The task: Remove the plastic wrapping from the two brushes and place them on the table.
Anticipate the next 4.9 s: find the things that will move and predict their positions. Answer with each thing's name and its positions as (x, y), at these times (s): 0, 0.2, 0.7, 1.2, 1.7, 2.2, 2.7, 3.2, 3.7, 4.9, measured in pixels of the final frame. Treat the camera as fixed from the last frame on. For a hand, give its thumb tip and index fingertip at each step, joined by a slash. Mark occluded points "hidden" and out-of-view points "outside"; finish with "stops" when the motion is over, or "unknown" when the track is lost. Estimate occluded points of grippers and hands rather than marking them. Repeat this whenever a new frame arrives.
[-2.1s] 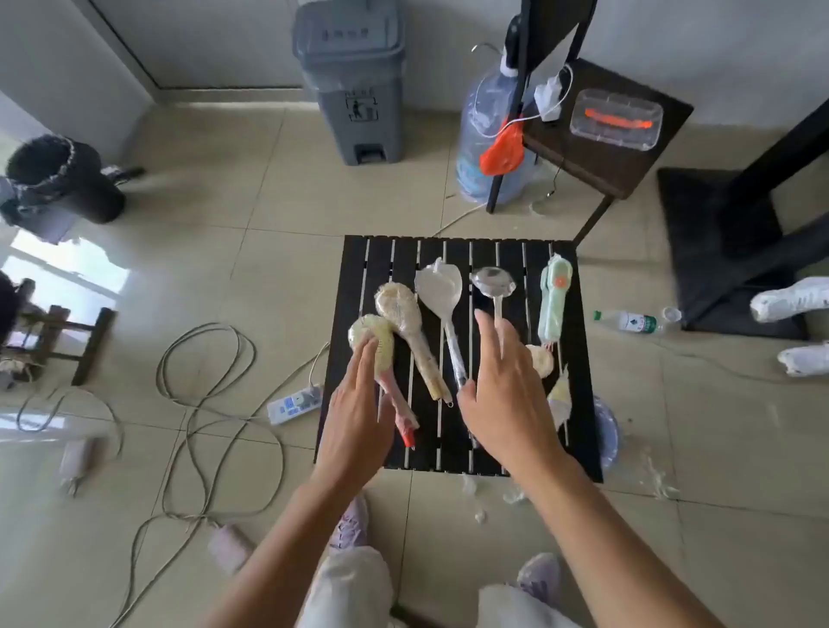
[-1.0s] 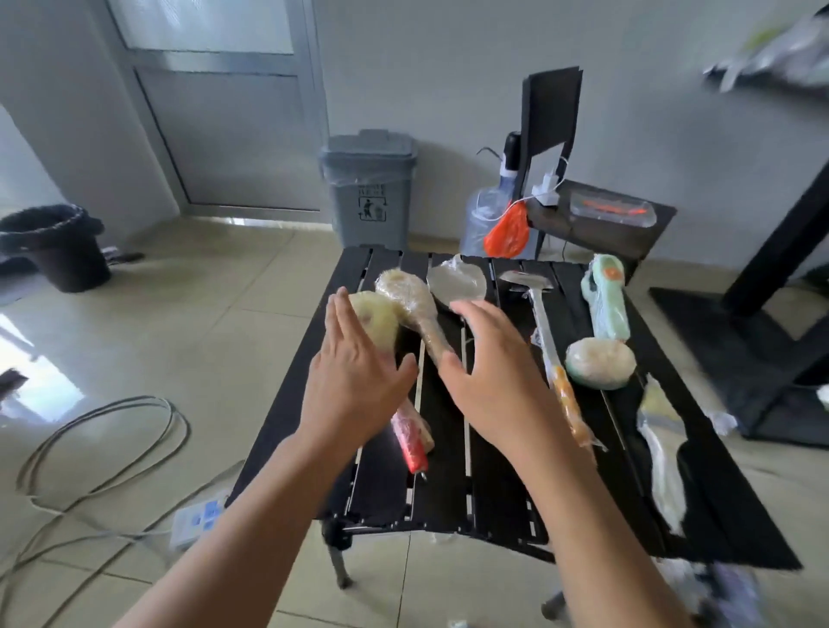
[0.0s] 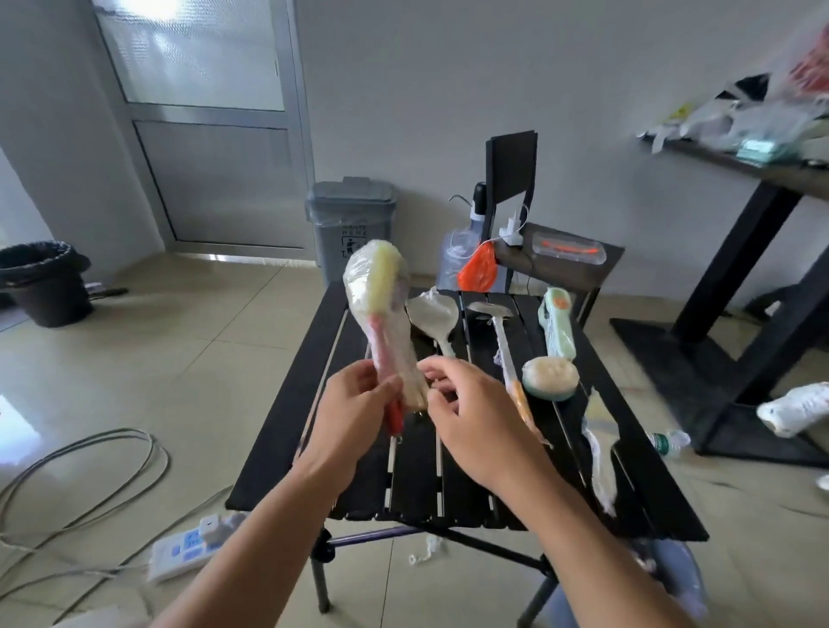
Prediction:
pair of brushes with red and wooden handles: (387, 330) (448, 314) (536, 365) (550, 404) (551, 403) (575, 412) (533, 432) (536, 434) (588, 412) (626, 406)
clear plastic wrap: (385, 320) (450, 301) (544, 352) (558, 387) (554, 389) (581, 401) (536, 420) (540, 424) (588, 412) (626, 407)
left hand: (393, 378)/(402, 379) (443, 375)/(461, 378) (503, 427)/(506, 419) (551, 476)/(529, 447) (531, 475)/(564, 474) (536, 450)/(543, 448) (540, 394)/(516, 359) (517, 401)/(518, 397) (569, 515)/(555, 467) (529, 453)/(530, 460)
right hand: (431, 385)/(416, 357) (454, 344)/(466, 326) (520, 374)/(503, 370) (531, 413)/(543, 394) (586, 408)/(579, 401) (599, 413)/(574, 405) (533, 446)/(556, 410) (543, 446)/(554, 422) (594, 408)/(601, 408) (617, 405)/(595, 404)

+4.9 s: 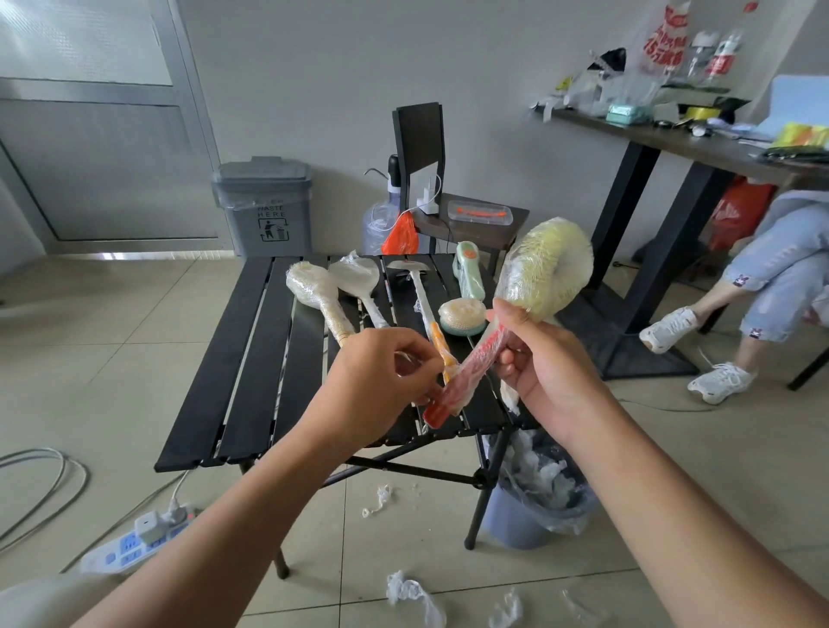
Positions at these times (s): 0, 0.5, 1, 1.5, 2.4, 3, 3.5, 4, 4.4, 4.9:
pair of brushes with red and wooden handles: (512, 315) (506, 315) (490, 338) (489, 339) (494, 346) (460, 358) (459, 364) stops
clear plastic wrap: (512, 315) (506, 315) (486, 339) (469, 348) (440, 357) (434, 372) (432, 382) (428, 381) (417, 388) (416, 385)
left hand: (435, 361)/(436, 366) (443, 336)/(444, 352) (419, 340)/(413, 352) (406, 328)/(406, 341) (349, 300)/(352, 310) (445, 331)/(421, 316) (450, 361)/(417, 350) (401, 330)/(396, 341) (425, 332)/(410, 323) (381, 322)/(380, 332)
right hand: (496, 305)/(485, 313) (501, 297)/(476, 304) (466, 354)/(461, 341) (449, 374)/(455, 338) (465, 371)/(471, 345) (433, 383)/(473, 333) (434, 385)/(475, 338) (443, 382)/(470, 335) (439, 393)/(459, 342) (448, 389)/(460, 340)

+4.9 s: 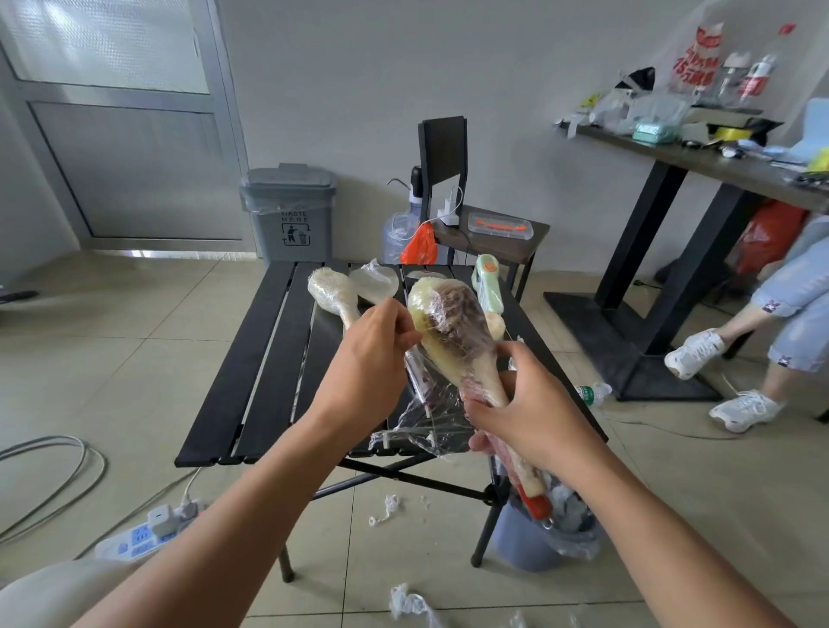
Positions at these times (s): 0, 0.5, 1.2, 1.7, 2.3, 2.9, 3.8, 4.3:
pair of brushes with red and wooden handles: (473, 375) (480, 384) (479, 380) (502, 362) (514, 367) (538, 362) (553, 350) (521, 366)
clear plastic wrap: (434, 396) (436, 402) (435, 392) (450, 368) (450, 367) (450, 357) (423, 353) (434, 371)
left hand: (402, 331)/(400, 342) (409, 334)/(421, 336) (408, 312)/(400, 330) (404, 302)/(413, 346) (420, 314)/(414, 339) (393, 297)/(385, 324) (326, 293)/(345, 304) (335, 308)/(355, 322)
right hand: (465, 402)/(479, 354) (459, 402)/(473, 370) (459, 393)/(474, 348) (465, 366)/(482, 344) (472, 345)/(484, 347) (537, 314)/(500, 340) (538, 305)/(532, 356) (508, 319)/(492, 346)

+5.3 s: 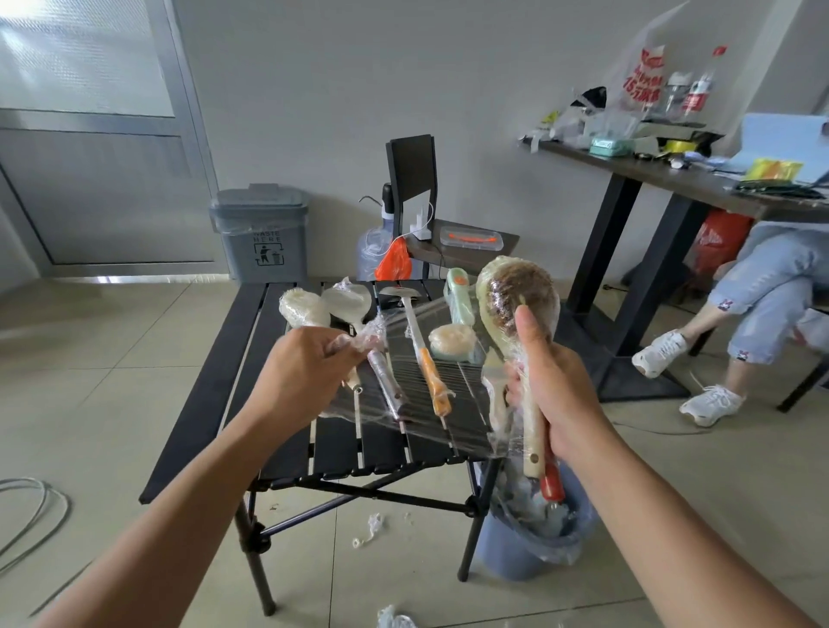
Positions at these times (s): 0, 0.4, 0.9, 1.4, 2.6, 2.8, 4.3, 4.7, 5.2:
pair of brushes with red and wooden handles: (528, 360) (495, 371) (477, 371) (491, 383) (527, 367) (521, 378) (458, 401) (473, 389) (482, 393)
clear plastic wrap: (421, 375) (410, 368) (402, 369) (425, 397) (414, 375) (417, 386) (417, 401) (417, 388) (422, 389)
left hand: (367, 339)/(343, 382) (323, 303)/(337, 345) (321, 319)/(333, 332) (403, 342)/(390, 389) (316, 333)/(324, 346) (327, 341)/(338, 374) (427, 359)/(436, 398) (388, 323)/(412, 377) (387, 325)/(387, 377)
right hand: (523, 304)/(500, 359) (463, 355)/(463, 365) (468, 355)/(448, 355) (460, 345)/(484, 348) (509, 323)/(504, 333) (505, 336)/(484, 349) (414, 389)/(449, 346) (453, 346)/(475, 342) (448, 349)/(475, 346)

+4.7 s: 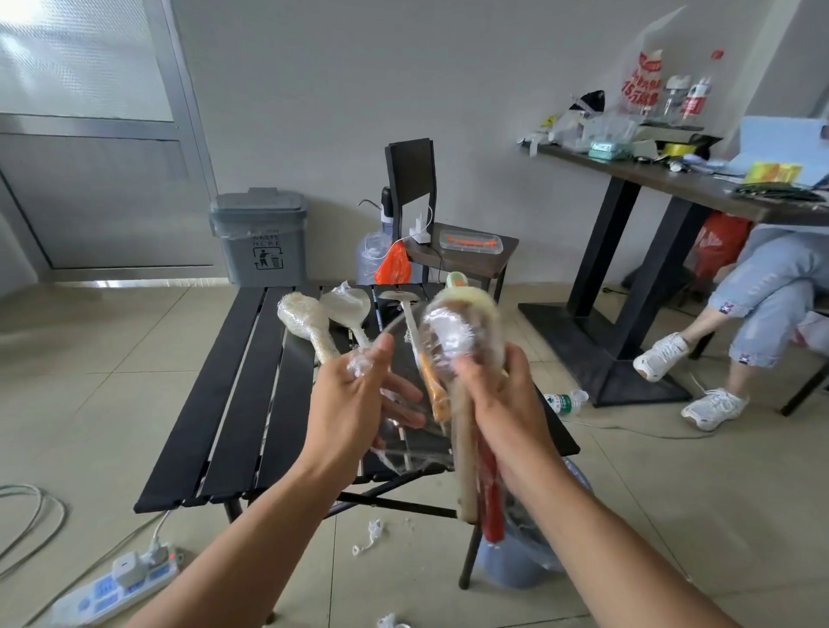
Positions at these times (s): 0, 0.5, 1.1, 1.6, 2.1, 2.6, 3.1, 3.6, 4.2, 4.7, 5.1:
pair of brushes with red and wooden handles: (471, 395) (481, 399) (515, 384) (514, 382) (483, 394) (465, 409) (449, 417) (475, 403) (505, 387) (517, 384) (516, 386)
clear plastic wrap: (414, 395) (420, 396) (410, 387) (410, 392) (405, 411) (410, 437) (407, 438) (414, 417) (424, 395) (412, 380) (413, 383)
left hand: (386, 328)/(410, 384) (384, 331)/(384, 384) (349, 326)/(335, 371) (335, 326)/(328, 373) (344, 348)/(360, 363) (440, 428)/(412, 425) (435, 426)/(425, 414) (429, 421)/(440, 418) (390, 379)/(376, 395) (352, 331)/(332, 383) (349, 341)/(366, 372)
right hand: (451, 352)/(474, 347) (446, 355)/(474, 351) (470, 355)/(497, 335) (477, 345)/(483, 342) (474, 349)/(445, 376) (451, 357)/(449, 364) (439, 362)/(437, 356) (469, 343)/(472, 363) (504, 326)/(491, 354) (520, 318)/(500, 354) (515, 321)/(485, 346)

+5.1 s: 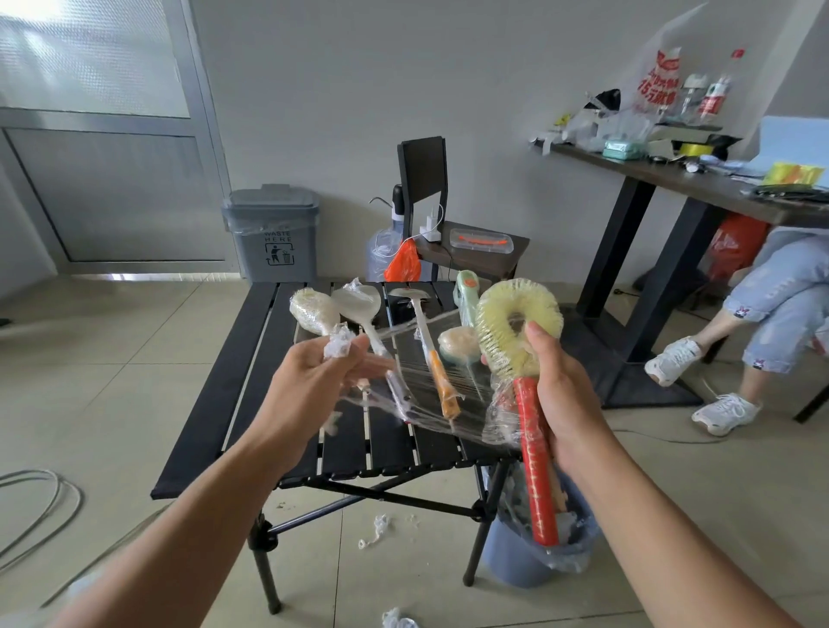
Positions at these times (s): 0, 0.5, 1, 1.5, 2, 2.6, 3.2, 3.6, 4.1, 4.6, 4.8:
pair of brushes with red and wooden handles: (527, 385) (494, 394) (486, 403) (506, 390) (482, 415) (483, 395) (505, 386) (493, 393) (485, 391) (472, 410) (472, 407)
clear plastic wrap: (425, 379) (407, 384) (417, 387) (422, 394) (413, 398) (408, 371) (407, 378) (418, 400) (417, 404) (423, 414) (427, 408)
left hand: (363, 336)/(378, 367) (356, 340)/(361, 342) (381, 341)/(379, 373) (426, 413)/(405, 398) (427, 383)/(433, 376) (377, 373)/(389, 367) (339, 379)/(353, 362) (425, 369)/(392, 387) (411, 367)/(435, 394) (429, 383)/(450, 407) (455, 382)/(459, 400)
right hand: (528, 320)/(497, 344) (511, 337)/(478, 351) (514, 341)/(458, 379) (515, 330)/(472, 371) (497, 323)/(449, 367) (477, 346)/(476, 351) (517, 335)/(474, 354) (473, 351)/(460, 357) (477, 339)/(466, 349) (476, 345)/(458, 363) (482, 341)/(463, 358)

